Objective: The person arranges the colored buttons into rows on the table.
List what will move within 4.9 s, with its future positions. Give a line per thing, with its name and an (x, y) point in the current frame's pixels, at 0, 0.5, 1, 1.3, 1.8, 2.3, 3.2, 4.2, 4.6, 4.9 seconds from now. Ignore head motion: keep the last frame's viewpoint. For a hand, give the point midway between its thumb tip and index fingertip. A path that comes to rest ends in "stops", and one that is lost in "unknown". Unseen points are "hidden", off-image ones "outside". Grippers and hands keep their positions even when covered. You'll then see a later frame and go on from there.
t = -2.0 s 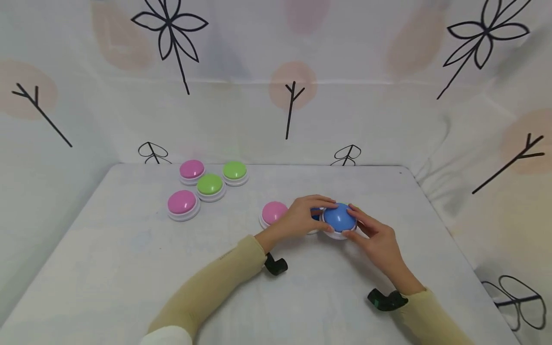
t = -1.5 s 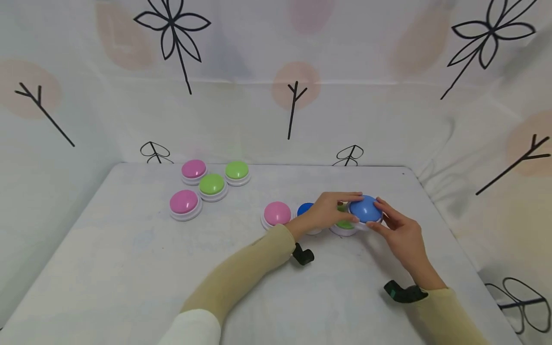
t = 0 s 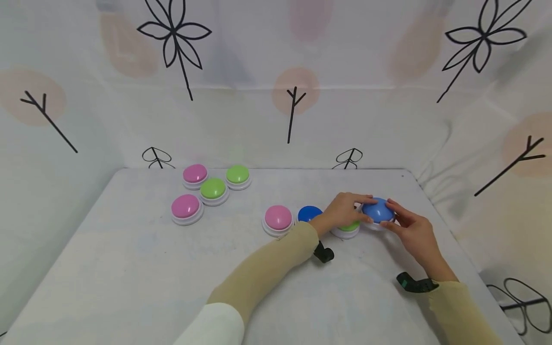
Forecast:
left hand: (385, 212) (385, 219) (386, 221) (385, 221) (384, 220) (383, 219) (371, 210) (301, 196) (268, 195) (236, 196)
right hand: (393, 212) (392, 219) (394, 222) (394, 221) (394, 220) (393, 219) (391, 211) (352, 203) (325, 203) (298, 201)

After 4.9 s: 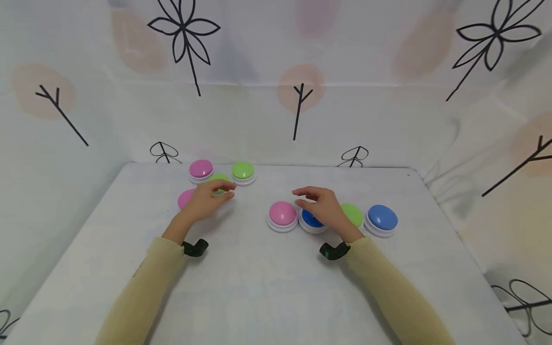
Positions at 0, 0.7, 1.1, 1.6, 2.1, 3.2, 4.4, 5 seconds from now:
dark pink button: (189, 201) (189, 201) (189, 201) (192, 203) (192, 203) (194, 213) (231, 237) (261, 256)
left hand: (241, 191) (202, 192) (197, 199) (195, 201) (195, 201) (198, 212) (235, 234) (268, 252)
right hand: (303, 198) (245, 202) (216, 204) (204, 205) (204, 204) (206, 210) (239, 233) (270, 253)

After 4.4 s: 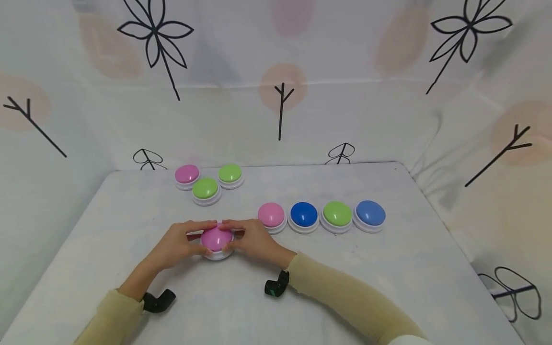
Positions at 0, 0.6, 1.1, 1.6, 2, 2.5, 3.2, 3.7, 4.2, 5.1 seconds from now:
dark pink button: (217, 242) (249, 260) (267, 260) (272, 252) stops
left hand: (222, 239) (255, 256) (274, 256) (280, 250) (276, 250) (270, 247) (270, 246) (269, 246) (261, 238) (220, 211)
right hand: (226, 238) (258, 257) (277, 259) (283, 251) (284, 250) (284, 250) (287, 248) (289, 245) (279, 234) (224, 206)

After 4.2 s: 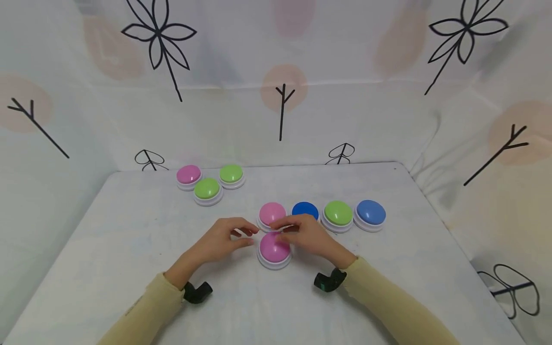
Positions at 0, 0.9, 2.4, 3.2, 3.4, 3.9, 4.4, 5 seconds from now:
left hand: (263, 238) (222, 211) (209, 191) (212, 191) (211, 192) (211, 192) stops
right hand: (281, 233) (226, 206) (217, 192) (219, 195) (219, 194) (219, 191) (217, 189) (215, 187)

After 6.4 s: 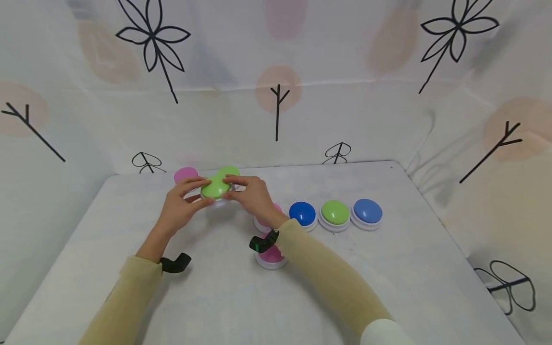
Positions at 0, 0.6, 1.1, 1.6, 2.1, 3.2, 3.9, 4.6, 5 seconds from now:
green button: (216, 190) (230, 196) (240, 201) (249, 207) (261, 214) (284, 227) (300, 230) (305, 239) (308, 243)
left hand: (218, 191) (232, 196) (243, 202) (251, 208) (260, 216) (283, 228) (299, 233) (303, 239) (306, 242)
right hand: (229, 187) (242, 193) (253, 199) (263, 205) (274, 212) (300, 227) (317, 230) (321, 239) (325, 244)

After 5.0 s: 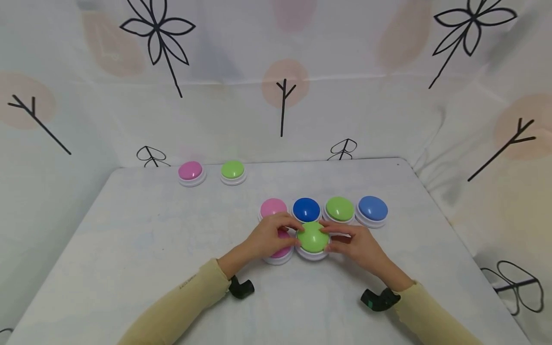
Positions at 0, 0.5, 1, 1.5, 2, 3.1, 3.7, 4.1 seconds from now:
left hand: (311, 239) (311, 242) (312, 242) (312, 241) (312, 241) (304, 233) (273, 214) (251, 202)
right hand: (330, 241) (329, 244) (330, 245) (331, 245) (332, 245) (326, 230) (295, 211) (274, 199)

